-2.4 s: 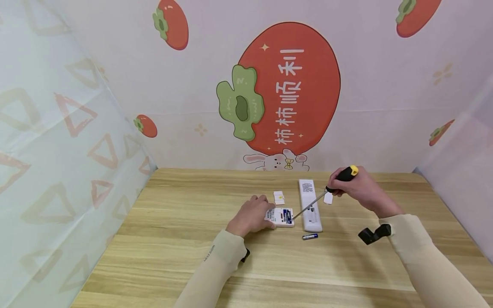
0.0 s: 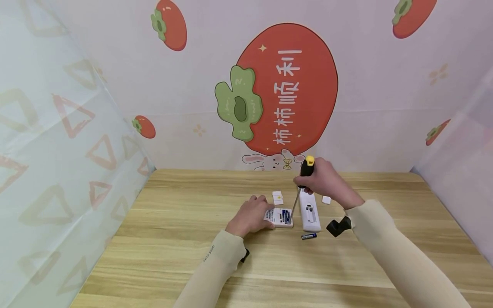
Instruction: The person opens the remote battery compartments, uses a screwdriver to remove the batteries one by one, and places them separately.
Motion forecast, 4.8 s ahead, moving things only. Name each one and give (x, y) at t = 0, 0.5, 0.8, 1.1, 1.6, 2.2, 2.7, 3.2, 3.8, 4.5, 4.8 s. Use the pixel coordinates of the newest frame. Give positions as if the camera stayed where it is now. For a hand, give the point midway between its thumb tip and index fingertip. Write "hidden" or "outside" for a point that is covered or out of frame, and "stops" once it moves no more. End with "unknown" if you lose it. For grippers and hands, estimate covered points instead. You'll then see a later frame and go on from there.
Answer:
black and yellow screwdriver: (300, 187) (297, 188) (295, 193) (295, 197) (295, 196) (294, 190) (298, 189) (302, 194) (299, 202) stops
blue and silver battery: (287, 216) (287, 216) (287, 216) (287, 216) (287, 216) (287, 216) (287, 216) (287, 216) (287, 216) (271, 257) (271, 257)
right hand: (296, 182) (292, 185) (291, 192) (290, 198) (290, 196) (288, 185) (292, 185) (296, 191) (293, 202) stops

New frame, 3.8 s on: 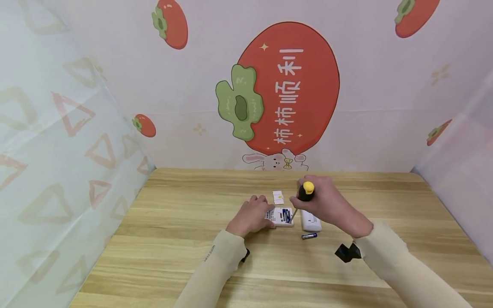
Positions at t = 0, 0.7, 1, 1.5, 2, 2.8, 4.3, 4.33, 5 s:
black and yellow screwdriver: (300, 202) (302, 204) (302, 203) (303, 201) (305, 198) (304, 192) (301, 189) (300, 189) (297, 180)
blue and silver battery: (288, 216) (273, 258) (273, 258) (273, 258) (273, 258) hidden hidden hidden hidden
right hand: (294, 202) (294, 205) (296, 204) (298, 201) (299, 196) (299, 190) (294, 186) (294, 186) (292, 174)

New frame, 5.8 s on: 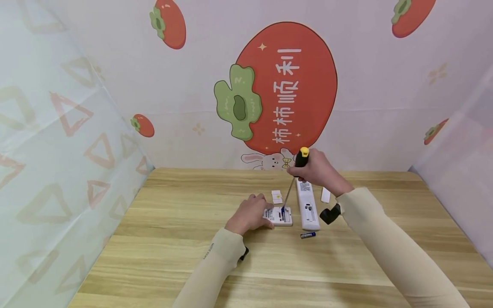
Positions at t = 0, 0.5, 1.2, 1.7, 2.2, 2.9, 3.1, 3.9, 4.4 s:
black and yellow screwdriver: (294, 178) (293, 188) (294, 186) (294, 184) (295, 179) (295, 187) (295, 195) (294, 197) (294, 183)
right hand: (289, 171) (286, 186) (288, 183) (288, 183) (290, 173) (290, 185) (291, 195) (289, 199) (288, 181)

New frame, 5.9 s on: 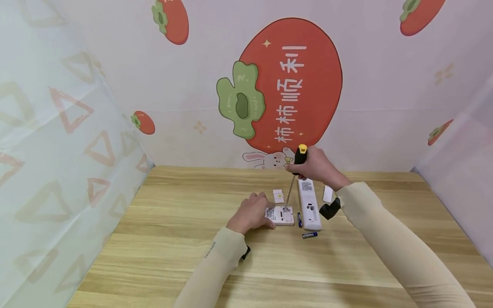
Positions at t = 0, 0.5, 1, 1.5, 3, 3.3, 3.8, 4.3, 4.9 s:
black and yellow screwdriver: (295, 175) (296, 176) (299, 174) (311, 175) (360, 186) (364, 189) (368, 190) (367, 191) (362, 194)
right hand: (288, 165) (286, 164) (292, 166) (306, 168) (357, 175) (361, 176) (365, 177) (364, 180) (360, 183)

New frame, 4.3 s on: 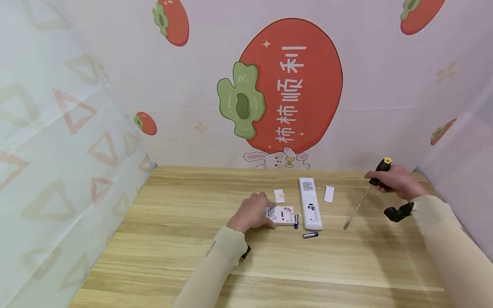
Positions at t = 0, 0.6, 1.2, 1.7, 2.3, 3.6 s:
black and yellow screwdriver: (368, 191) (363, 194) (359, 198) (358, 200) (357, 201) hidden
right hand: (365, 180) (362, 183) (359, 188) stops

